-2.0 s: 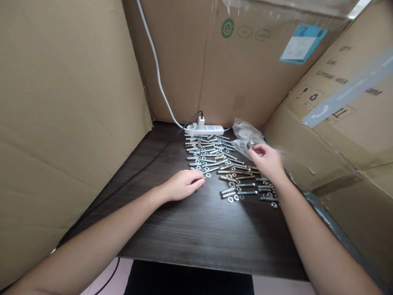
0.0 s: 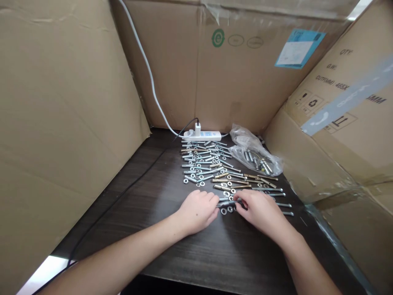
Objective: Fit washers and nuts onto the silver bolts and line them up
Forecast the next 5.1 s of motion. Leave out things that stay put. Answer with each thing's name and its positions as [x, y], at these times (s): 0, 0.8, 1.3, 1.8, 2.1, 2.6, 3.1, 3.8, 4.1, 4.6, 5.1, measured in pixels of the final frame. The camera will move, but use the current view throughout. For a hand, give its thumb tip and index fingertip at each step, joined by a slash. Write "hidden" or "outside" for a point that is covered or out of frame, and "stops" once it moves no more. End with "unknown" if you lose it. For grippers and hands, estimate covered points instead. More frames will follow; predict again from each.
short silver bolt: [227, 203] [213, 182] [210, 176] [204, 172] [204, 172] [203, 175] [209, 181] [216, 187] [213, 188] [204, 182] [198, 181]
flat silver washer: [223, 211] [223, 211] [223, 211] [223, 211] [223, 211] [223, 211] [223, 210] [219, 187] [216, 188] hidden hidden
left hand: [217, 210]/[213, 208] [210, 187]/[210, 187] [210, 185]/[207, 185] [205, 180]/[204, 181] [203, 181]/[203, 182] [205, 180]/[203, 183] [209, 187]/[207, 191] [212, 194]/[207, 198] [211, 194]/[208, 198] [207, 186]/[201, 194] [201, 176]/[194, 191]
right hand: [240, 203]/[235, 203] [210, 189]/[207, 187] [214, 190]/[211, 180] [220, 182]/[215, 181] [231, 198]/[228, 199] [235, 214]/[231, 209] [226, 212]/[224, 212] [222, 184]/[221, 193] [220, 185]/[217, 195] [223, 184]/[222, 191] [241, 211]/[238, 208]

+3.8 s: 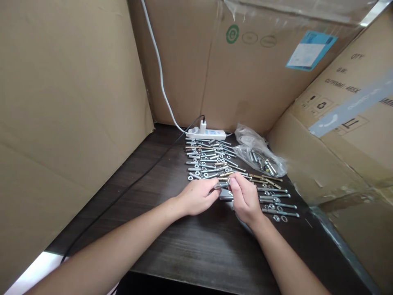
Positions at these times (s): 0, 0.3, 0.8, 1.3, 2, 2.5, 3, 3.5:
short silver bolt: [221, 185] [219, 186] [211, 180] [206, 179] [219, 184] [220, 188] [219, 185] hidden
small split washer: hidden hidden hidden [242, 205] [225, 185] [225, 189] hidden hidden
left hand: [219, 191]/[214, 196] [218, 191]/[214, 195] [216, 182]/[208, 191] [210, 172]/[201, 188] [221, 183]/[204, 193] [223, 187]/[205, 196] [222, 183]/[205, 194] [225, 182]/[220, 187]
right hand: [232, 181]/[230, 191] [229, 182]/[226, 192] [232, 181]/[230, 188] [247, 210]/[243, 208] [228, 186]/[227, 191] [227, 184]/[228, 197] [222, 191]/[219, 186] [223, 188]/[221, 182]

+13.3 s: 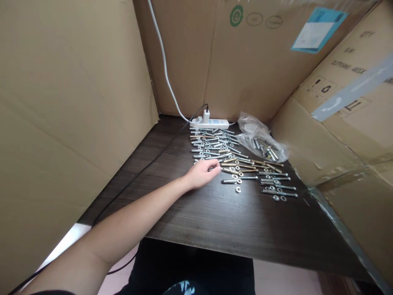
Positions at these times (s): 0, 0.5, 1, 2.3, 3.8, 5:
silver hex nut: [238, 190] [238, 190] [221, 164] [221, 167] [223, 172] [221, 169]

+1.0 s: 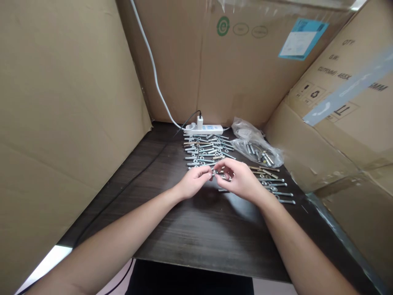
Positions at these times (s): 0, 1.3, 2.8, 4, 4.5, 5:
silver hex nut: [214, 173] [215, 176] [217, 181] [215, 178] stops
left hand: [213, 174]/[210, 181] [214, 178]/[210, 184] [214, 183]/[213, 186] [213, 179]/[210, 183] stops
right hand: [220, 178]/[216, 173] [218, 182]/[218, 181] [220, 181]/[218, 185] [216, 183]/[216, 183] [219, 184]/[215, 176] [216, 179]/[217, 181]

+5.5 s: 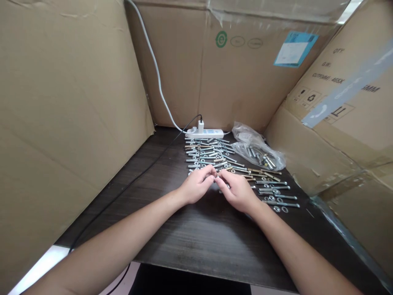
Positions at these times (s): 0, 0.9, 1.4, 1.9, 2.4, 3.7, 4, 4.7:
short silver bolt: [216, 175] [224, 180] [221, 182] [224, 180] [214, 182] [217, 178] [217, 179] [208, 178]
left hand: [214, 177]/[215, 180] [228, 193]/[229, 189] unknown
right hand: [216, 181]/[220, 187] [230, 172]/[235, 186] [229, 172]/[234, 187] [229, 171]/[235, 185] [219, 177]/[223, 186] [221, 183]/[220, 181] [221, 183]/[220, 181] [218, 179]/[220, 185]

